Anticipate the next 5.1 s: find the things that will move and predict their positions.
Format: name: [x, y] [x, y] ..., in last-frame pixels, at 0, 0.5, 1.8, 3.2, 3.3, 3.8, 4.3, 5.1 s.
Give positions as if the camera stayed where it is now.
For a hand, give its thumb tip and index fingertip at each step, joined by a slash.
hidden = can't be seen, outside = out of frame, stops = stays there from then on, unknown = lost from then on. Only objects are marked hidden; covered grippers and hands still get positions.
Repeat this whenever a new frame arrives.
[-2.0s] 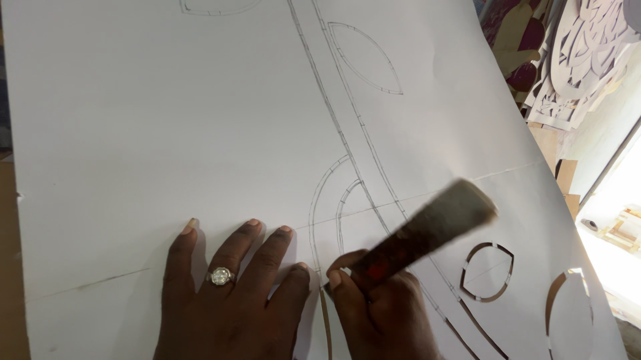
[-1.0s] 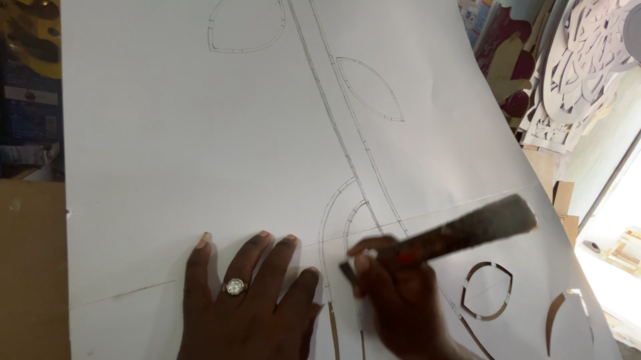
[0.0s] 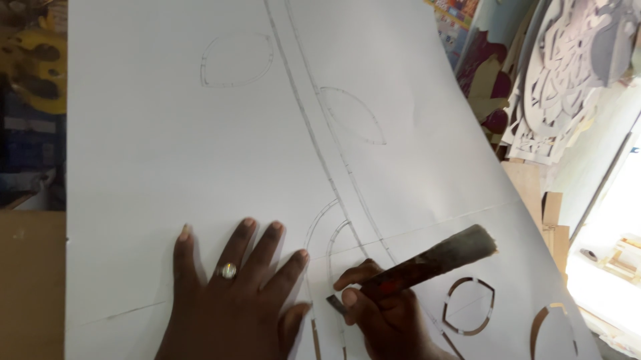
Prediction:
flat metal cutting blade with red mark: [416, 270] [410, 197] [409, 165] [423, 228] [414, 213] [393, 190] [351, 190] [400, 178]
left hand: [305, 300]/[294, 250] [307, 261]/[309, 218] [305, 260]/[306, 218] [306, 266]/[312, 227] [307, 269]/[312, 227] [313, 275]/[315, 224] stops
right hand: [349, 292]/[347, 299] [351, 230]/[345, 236] [349, 204]/[346, 221] [360, 246]/[352, 251] [356, 238]/[350, 244] [338, 235]/[339, 240] [330, 239]/[339, 244] [345, 221]/[346, 231]

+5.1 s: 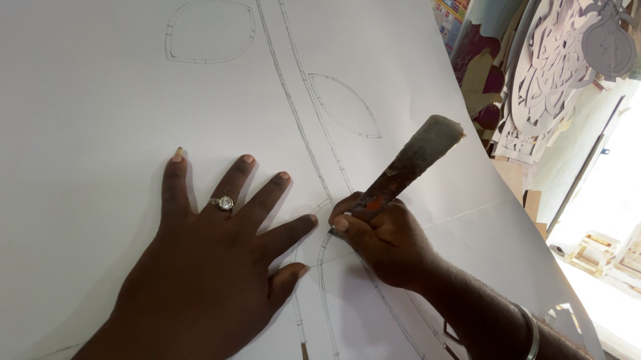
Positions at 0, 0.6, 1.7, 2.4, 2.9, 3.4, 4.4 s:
flat metal cutting blade with red mark: [398, 175] [360, 168] [393, 205] [383, 202] [379, 203] [378, 211] [387, 247]
left hand: [302, 269]/[308, 217] [299, 273]/[301, 218] [291, 275]/[293, 223] [291, 278]/[291, 225] [290, 276]/[292, 223] [287, 276]/[290, 223] [287, 281]/[288, 226]
right hand: [338, 217]/[337, 229] [327, 229]/[350, 245] [330, 228]/[322, 250] [319, 235]/[323, 271] [317, 248]/[325, 280] [318, 262]/[329, 292] [327, 310]/[329, 315]

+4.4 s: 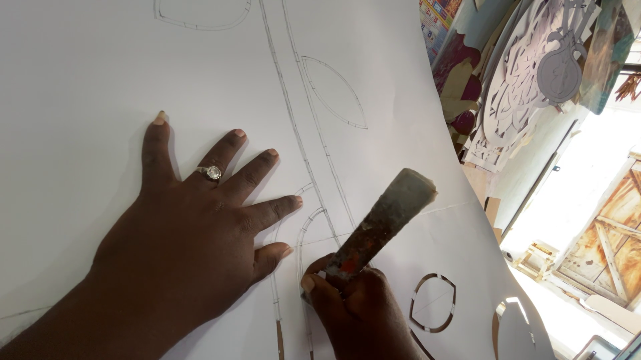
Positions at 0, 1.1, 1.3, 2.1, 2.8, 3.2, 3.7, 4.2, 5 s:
flat metal cutting blade with red mark: [374, 232] [380, 264] [400, 238] [391, 202] [378, 195] [372, 194] [368, 203] [368, 216] [378, 257]
right hand: [312, 283]/[311, 289] [317, 317]/[316, 316] [327, 261]/[324, 266] [326, 215]/[316, 226] [317, 218]/[313, 250] [307, 222]/[312, 255] [308, 239]/[313, 271] [309, 263]/[314, 284] [315, 314]/[315, 315]

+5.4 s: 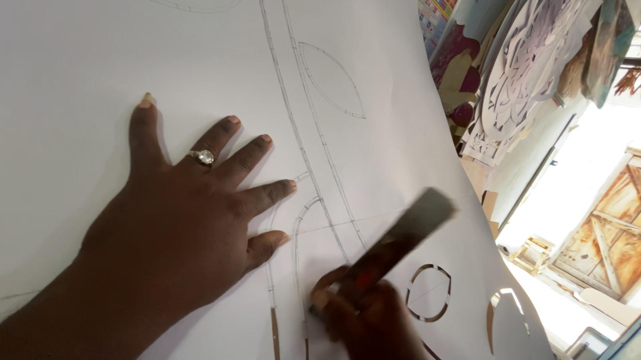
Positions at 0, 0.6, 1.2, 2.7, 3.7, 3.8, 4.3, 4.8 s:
flat metal cutting blade with red mark: [389, 252] [385, 190] [369, 180] [379, 181] [377, 178] [378, 178] [371, 173] [347, 187]
right hand: [319, 296]/[317, 299] [322, 207]/[311, 220] [309, 214]/[312, 245] [317, 204]/[309, 229] [313, 206]/[307, 221] [312, 202]/[306, 218] [309, 201]/[306, 228] [297, 242]/[310, 265]

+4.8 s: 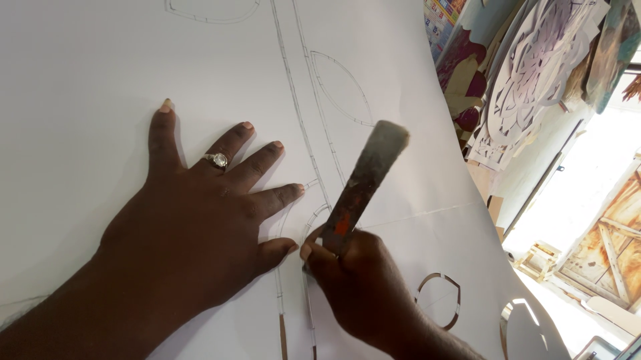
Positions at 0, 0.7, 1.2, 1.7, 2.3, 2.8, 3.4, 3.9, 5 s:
flat metal cutting blade with red mark: [359, 193] [376, 189] [379, 182] [361, 220] [386, 191] [367, 221] [424, 257] [426, 267] [420, 273]
thin white paper strip: [306, 281] [306, 281] [306, 281] [306, 281] [306, 281] [306, 281] [311, 212] [316, 146] hidden
left hand: [288, 247]/[288, 186] [282, 250]/[287, 188] [287, 245]/[291, 185] [286, 245]/[288, 187] [287, 248]/[292, 186] [287, 246]/[291, 186] [296, 248]/[291, 250] [317, 168]/[334, 159] unknown
right hand: [310, 247]/[323, 270] [312, 216]/[310, 237] [316, 213]/[314, 237] [317, 276]/[319, 285] [321, 219]/[319, 241] [316, 271]/[323, 285] [342, 270]/[334, 265] [348, 269]/[341, 294] [345, 270]/[337, 273]

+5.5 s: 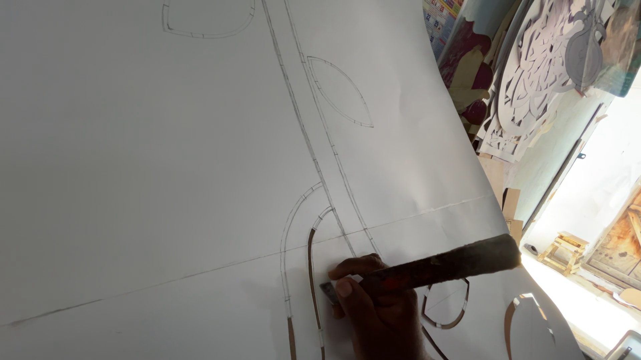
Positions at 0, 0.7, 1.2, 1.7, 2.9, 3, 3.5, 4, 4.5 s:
flat metal cutting blade with red mark: [423, 272] [423, 267] [421, 238] [385, 191] [365, 183] [365, 183] [360, 185] [353, 186] [350, 191]
right hand: [342, 279]/[336, 283] [338, 272]/[333, 274] [338, 249]/[331, 241] [314, 211]/[301, 215] [300, 217]/[288, 242] [299, 218]/[288, 243] [292, 221]/[297, 264] [284, 226]/[291, 263] [282, 236]/[292, 271]

